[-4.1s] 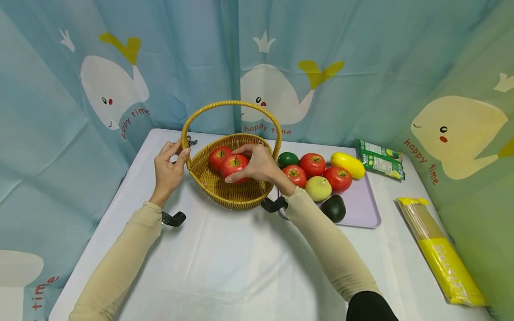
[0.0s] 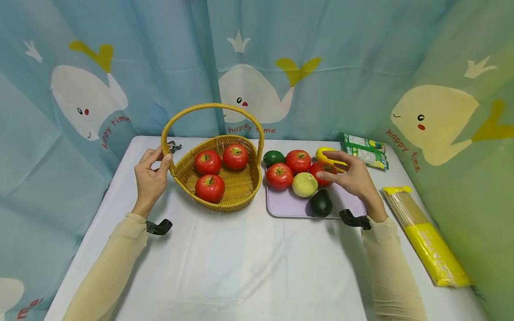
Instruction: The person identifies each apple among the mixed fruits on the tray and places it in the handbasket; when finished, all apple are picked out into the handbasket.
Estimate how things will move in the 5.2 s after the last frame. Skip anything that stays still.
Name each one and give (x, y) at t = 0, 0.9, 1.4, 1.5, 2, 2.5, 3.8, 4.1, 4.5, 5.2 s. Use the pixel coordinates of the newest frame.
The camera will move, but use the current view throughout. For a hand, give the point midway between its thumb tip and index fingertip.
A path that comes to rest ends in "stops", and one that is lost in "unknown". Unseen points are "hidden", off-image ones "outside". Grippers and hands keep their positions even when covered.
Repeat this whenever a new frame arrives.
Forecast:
red apple: (321, 173) (321, 173) (324, 174) (325, 174) (333, 169) (315, 163) (262, 167) (254, 169) (248, 170) (238, 178)
right hand: (330, 164) (334, 171) (334, 173) (335, 173) (346, 167) (329, 162) (275, 165) (266, 167) (259, 168) (250, 176)

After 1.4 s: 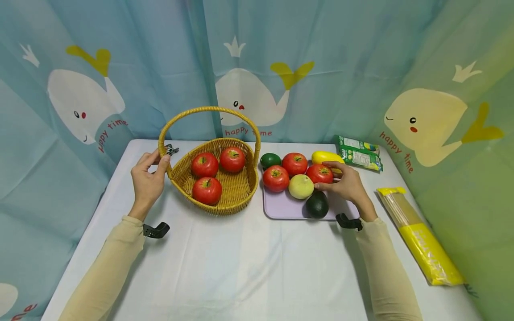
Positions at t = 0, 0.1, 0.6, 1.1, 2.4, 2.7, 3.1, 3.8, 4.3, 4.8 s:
red apple: (320, 176) (320, 176) (328, 171) (310, 165) (259, 169) (251, 171) (245, 172) (235, 180) (233, 184) (231, 185)
right hand: (329, 174) (331, 175) (341, 169) (324, 164) (272, 167) (263, 169) (256, 170) (247, 179) (244, 182) (242, 183)

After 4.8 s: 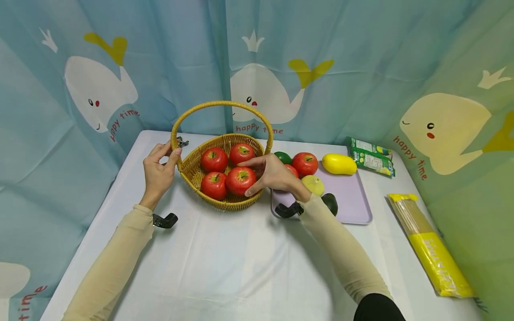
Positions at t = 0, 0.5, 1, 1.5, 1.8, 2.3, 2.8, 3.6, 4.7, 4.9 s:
right hand: (252, 180) (253, 181) (252, 183) (251, 185) (251, 184) (251, 185) (251, 186) (262, 181) (294, 176) (295, 175)

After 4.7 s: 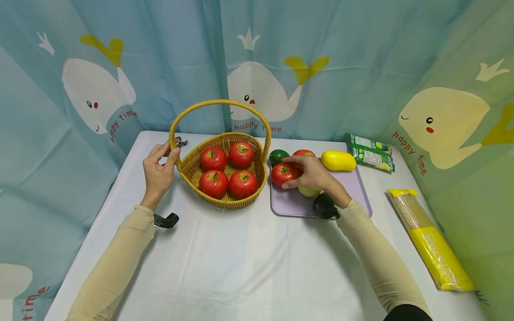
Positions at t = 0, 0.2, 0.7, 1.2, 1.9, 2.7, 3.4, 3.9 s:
red apple: (284, 175) (284, 174) (284, 175) (283, 176) (283, 175) (284, 167) (280, 166) (272, 167)
right hand: (293, 174) (294, 172) (294, 173) (292, 176) (291, 174) (292, 166) (290, 162) (282, 164)

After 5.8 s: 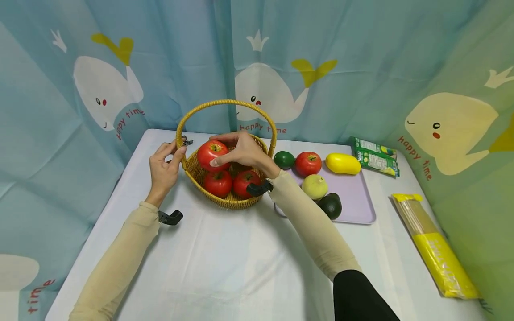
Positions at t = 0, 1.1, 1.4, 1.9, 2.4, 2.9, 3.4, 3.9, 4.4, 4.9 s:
red apple: (213, 155) (199, 161) (200, 162) stops
right hand: (221, 151) (206, 157) (206, 159) (207, 161) (207, 160) (234, 163) (277, 157) (311, 150) (319, 152) (318, 156)

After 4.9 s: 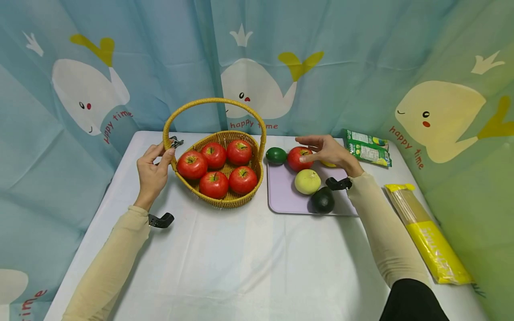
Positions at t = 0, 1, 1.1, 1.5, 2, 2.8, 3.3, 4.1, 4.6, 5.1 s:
red apple: (300, 159) (300, 158) (300, 158) (301, 157) (305, 152) (300, 150) (288, 157) (258, 169) (241, 160) (230, 158)
right hand: (309, 151) (308, 155) (308, 155) (310, 153) (316, 148) (312, 146) (300, 153) (269, 163) (250, 156) (237, 153)

